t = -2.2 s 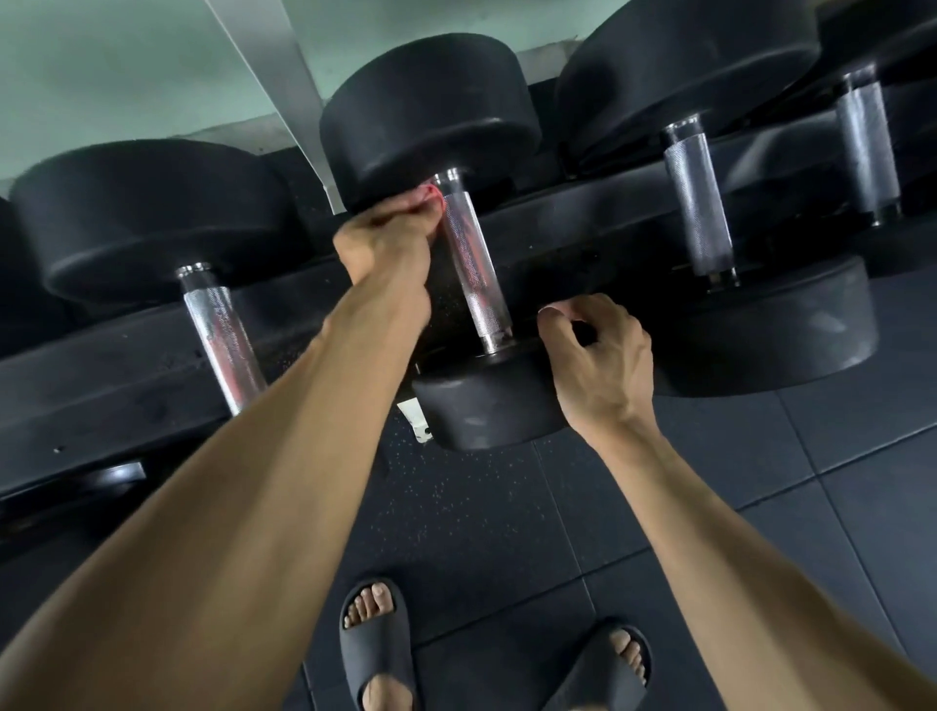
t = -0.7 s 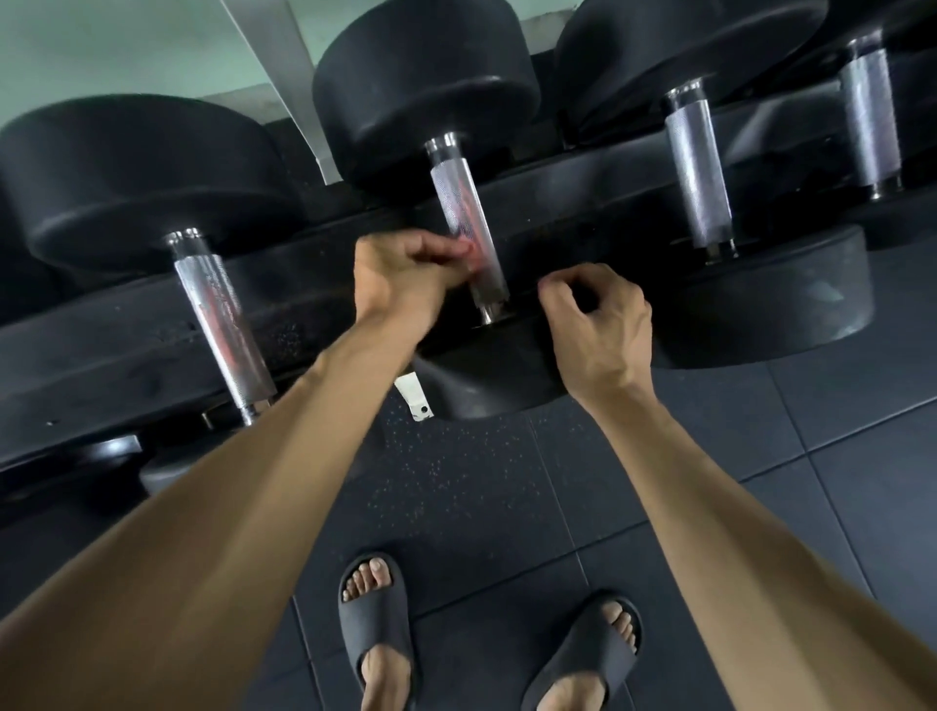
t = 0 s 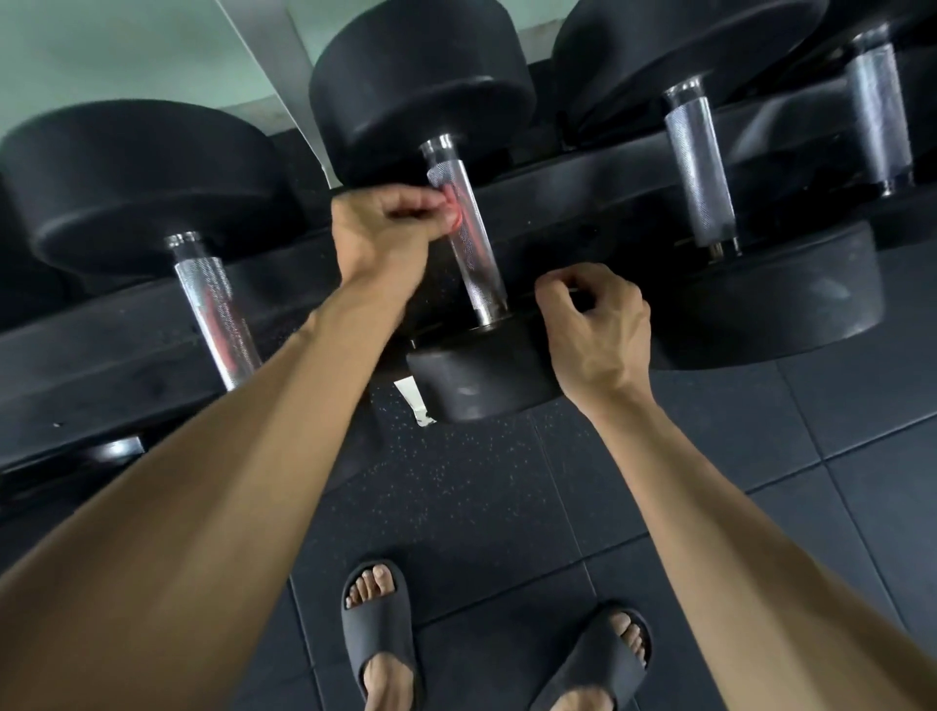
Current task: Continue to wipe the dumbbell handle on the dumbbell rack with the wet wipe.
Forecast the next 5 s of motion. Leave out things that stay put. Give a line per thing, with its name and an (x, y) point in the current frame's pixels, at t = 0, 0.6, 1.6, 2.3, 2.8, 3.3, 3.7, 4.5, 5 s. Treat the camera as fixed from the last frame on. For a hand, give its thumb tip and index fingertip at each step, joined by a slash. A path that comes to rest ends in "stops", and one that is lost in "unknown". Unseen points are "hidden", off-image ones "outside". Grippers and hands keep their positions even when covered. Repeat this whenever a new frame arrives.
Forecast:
crumpled pink-stained wet wipe: (451, 207) (461, 207) (490, 252) (488, 241) (479, 206) (455, 165) (463, 162) (509, 299) outside
left hand: (459, 222)/(449, 203) (465, 208)/(465, 184) (493, 260)/(493, 255) (494, 248)/(499, 234) (486, 222)/(488, 191) (461, 174)/(456, 150) (467, 171)/(470, 154) (520, 287)/(530, 287) outside
right hand: (549, 278)/(534, 288) (554, 277)/(531, 292) (556, 276)/(534, 286) (580, 276)/(544, 286) (576, 279)/(541, 288) (559, 311)/(573, 262) (550, 332)/(602, 272) (539, 332)/(600, 285) outside

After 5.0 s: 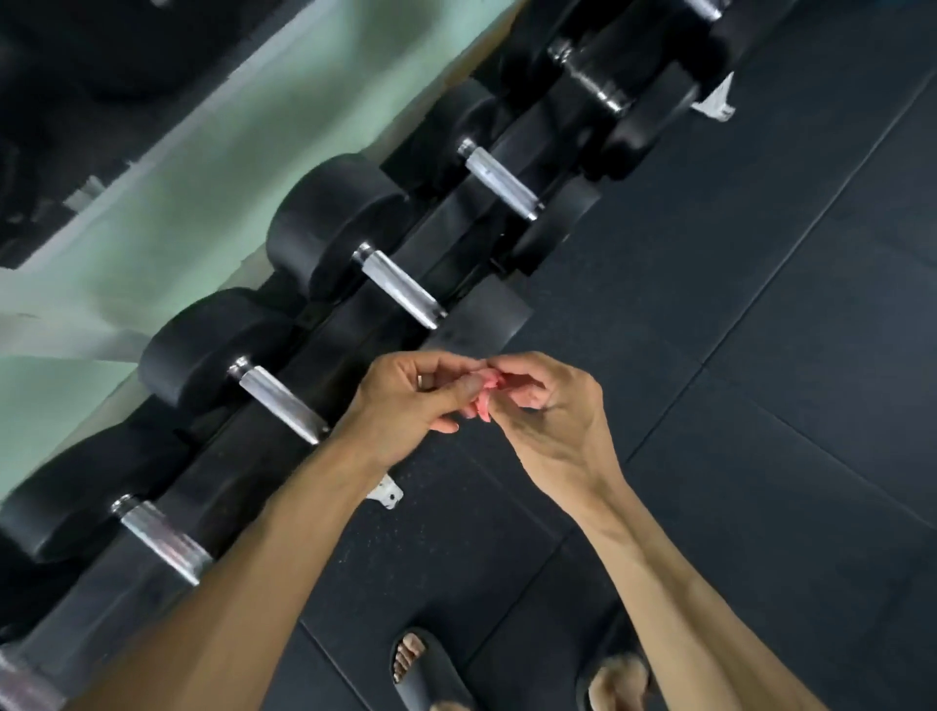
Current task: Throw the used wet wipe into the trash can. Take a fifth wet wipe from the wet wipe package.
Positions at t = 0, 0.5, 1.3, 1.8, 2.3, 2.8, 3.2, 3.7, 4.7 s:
crumpled pink-stained wet wipe: (488, 388) outside outside outside hidden hidden hidden hidden hidden
left hand: (487, 381)/(491, 373) outside outside outside outside outside outside outside outside
right hand: (481, 391)/(478, 373) outside outside outside outside outside outside outside outside

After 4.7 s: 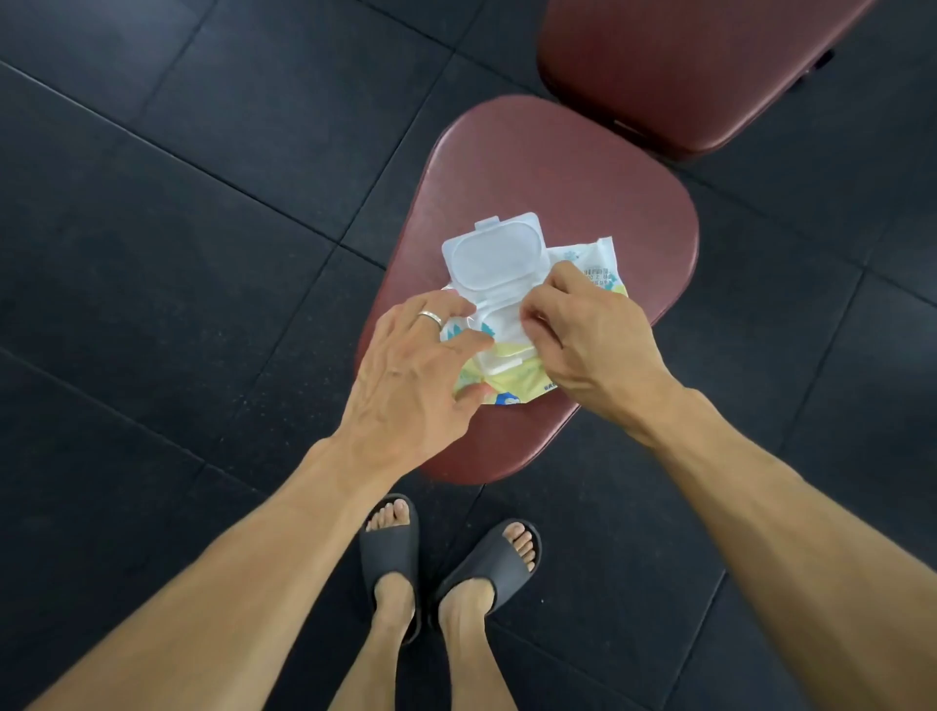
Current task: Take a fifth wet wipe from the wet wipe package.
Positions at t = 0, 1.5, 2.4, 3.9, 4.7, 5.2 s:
white wet wipe: hidden hidden (510, 299) (400, 323) outside hidden
left hand: (475, 400)/(476, 346) (477, 396)/(472, 350) (484, 396)/(475, 304) (369, 305)/(342, 298) outside unknown
right hand: (531, 314)/(534, 325) (524, 320)/(520, 329) (521, 273)/(517, 283) (434, 291)/(444, 263) outside unknown

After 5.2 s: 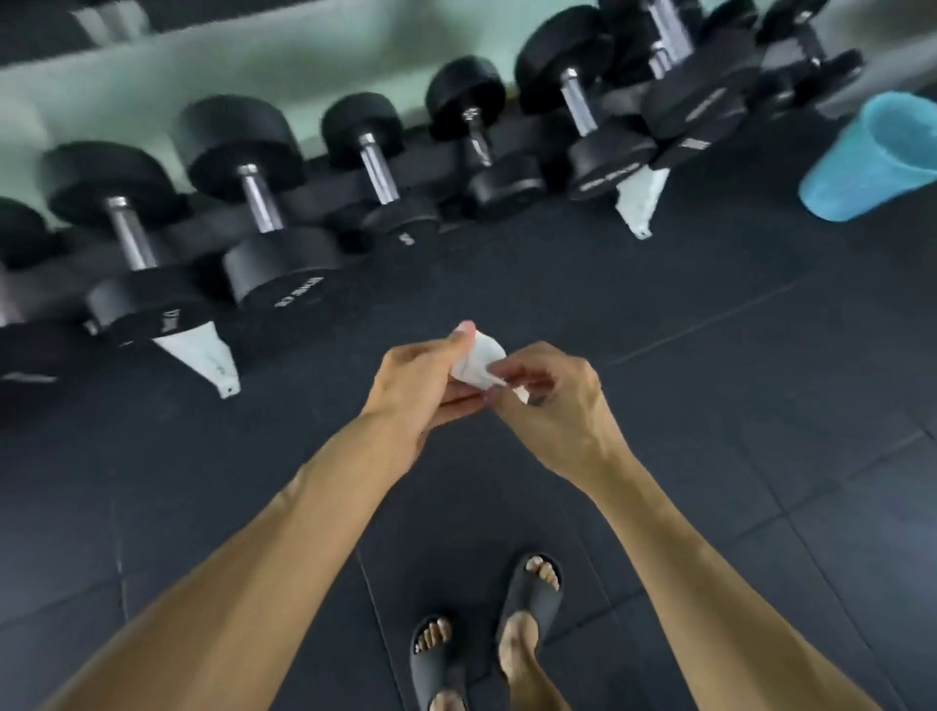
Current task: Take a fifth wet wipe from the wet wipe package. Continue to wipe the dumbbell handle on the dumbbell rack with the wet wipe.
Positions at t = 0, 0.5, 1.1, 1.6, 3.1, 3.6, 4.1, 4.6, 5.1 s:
white wet wipe: (483, 364) (225, 256) outside (16, 273) (10, 306) (12, 322) (5, 293) (6, 265) (20, 285)
left hand: (478, 339)/(488, 358) (211, 246)/(202, 245) outside outside outside stops
right hand: (495, 394)/(484, 384) (222, 243)/(211, 231) outside (21, 271)/(14, 266) (17, 306)/(10, 304) (23, 328)/(14, 324) (11, 295)/outside (15, 268)/outside (35, 302)/(7, 281)

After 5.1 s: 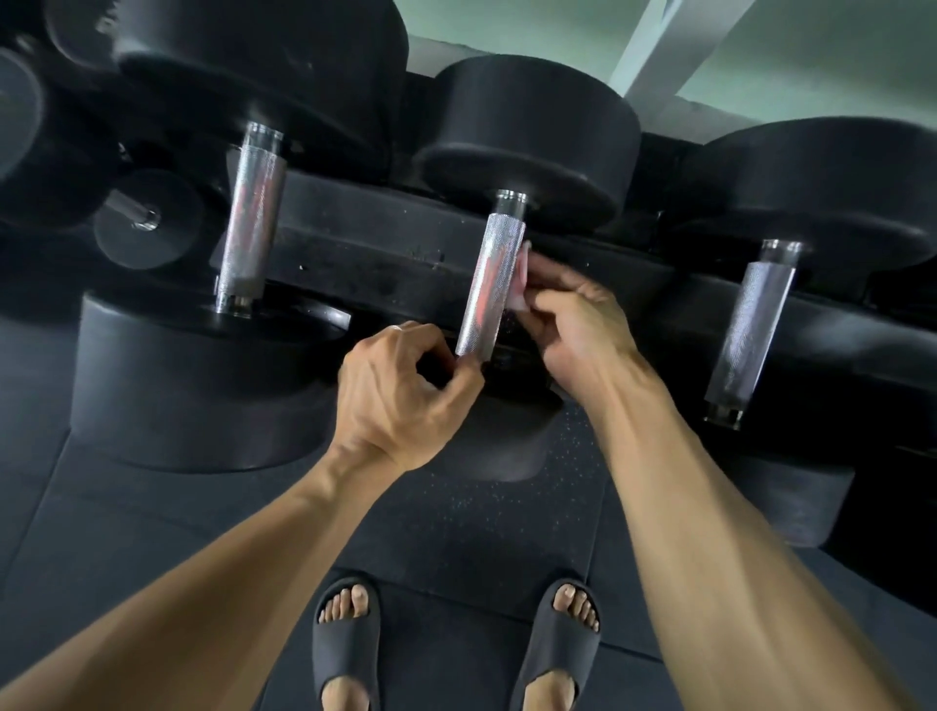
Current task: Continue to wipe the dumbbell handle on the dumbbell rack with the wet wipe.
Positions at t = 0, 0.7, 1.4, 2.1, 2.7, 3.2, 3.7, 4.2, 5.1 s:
white wet wipe: (520, 279) (501, 351) (518, 292) (471, 296) (471, 286) (524, 341) (443, 260) (488, 224) (497, 228)
left hand: (474, 356)/(448, 385) (472, 354)/(441, 387) (470, 354)/(445, 383) (467, 354)/(442, 383) (466, 351)/(441, 381) (488, 348)/(459, 381) (454, 270)/(434, 259) (494, 217)/(504, 223) (490, 255)/(508, 228)
right hand: (518, 313)/(510, 264) (510, 375)/(489, 347) (525, 304)/(506, 274) (503, 326)/(480, 301) (509, 323)/(483, 287) (531, 350)/(519, 322) (545, 347)/(542, 329) (521, 377)/(509, 358) (523, 382)/(512, 363)

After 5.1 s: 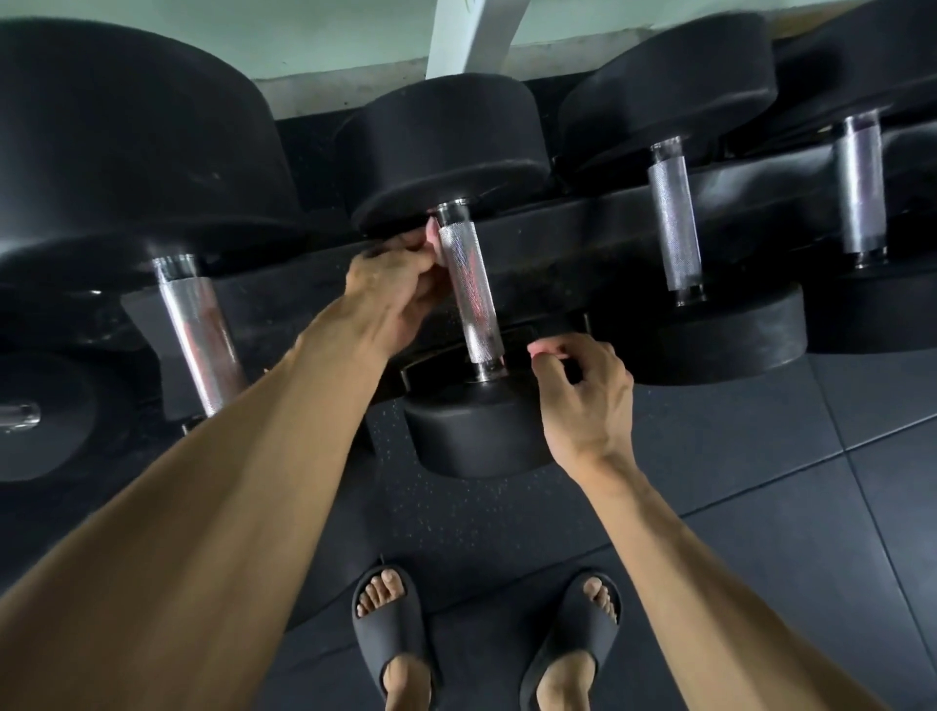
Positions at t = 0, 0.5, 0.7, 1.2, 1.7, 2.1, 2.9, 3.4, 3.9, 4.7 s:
white wet wipe: (435, 239) (462, 336) (446, 271) (478, 356) (474, 357) (466, 358) (456, 302) (442, 237) (457, 247) (448, 242)
left hand: (441, 265)/(445, 234) (461, 351)/(480, 321) (444, 304)/(467, 269) (455, 370)/(485, 341) (445, 376)/(479, 353) (460, 372)/(470, 350) (473, 323)/(457, 301) (459, 240)/(440, 230) (479, 246)/(459, 240) (456, 233)/(438, 225)
right hand: (549, 355)/(523, 346) (548, 356)/(522, 348) (527, 361)/(527, 339) (519, 362)/(536, 342) (520, 364)/(534, 352) (520, 363)/(533, 357) stops

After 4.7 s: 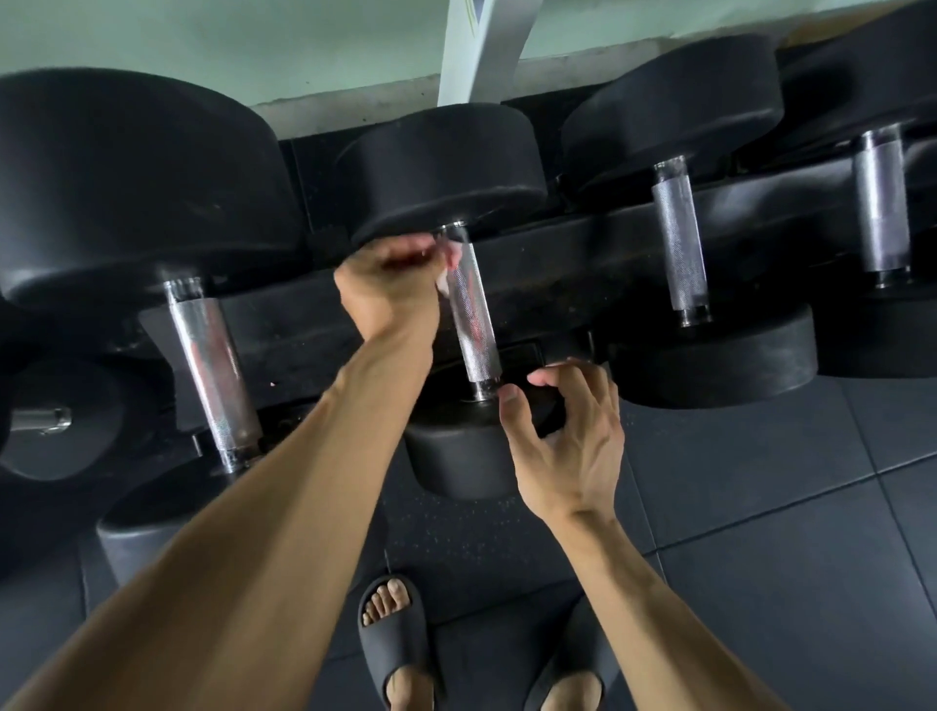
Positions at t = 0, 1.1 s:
white wet wipe: (445, 262) (478, 284)
left hand: (454, 253)/(435, 246) (491, 263)/(476, 264)
right hand: (509, 385)/(528, 383) (514, 419)/(530, 379)

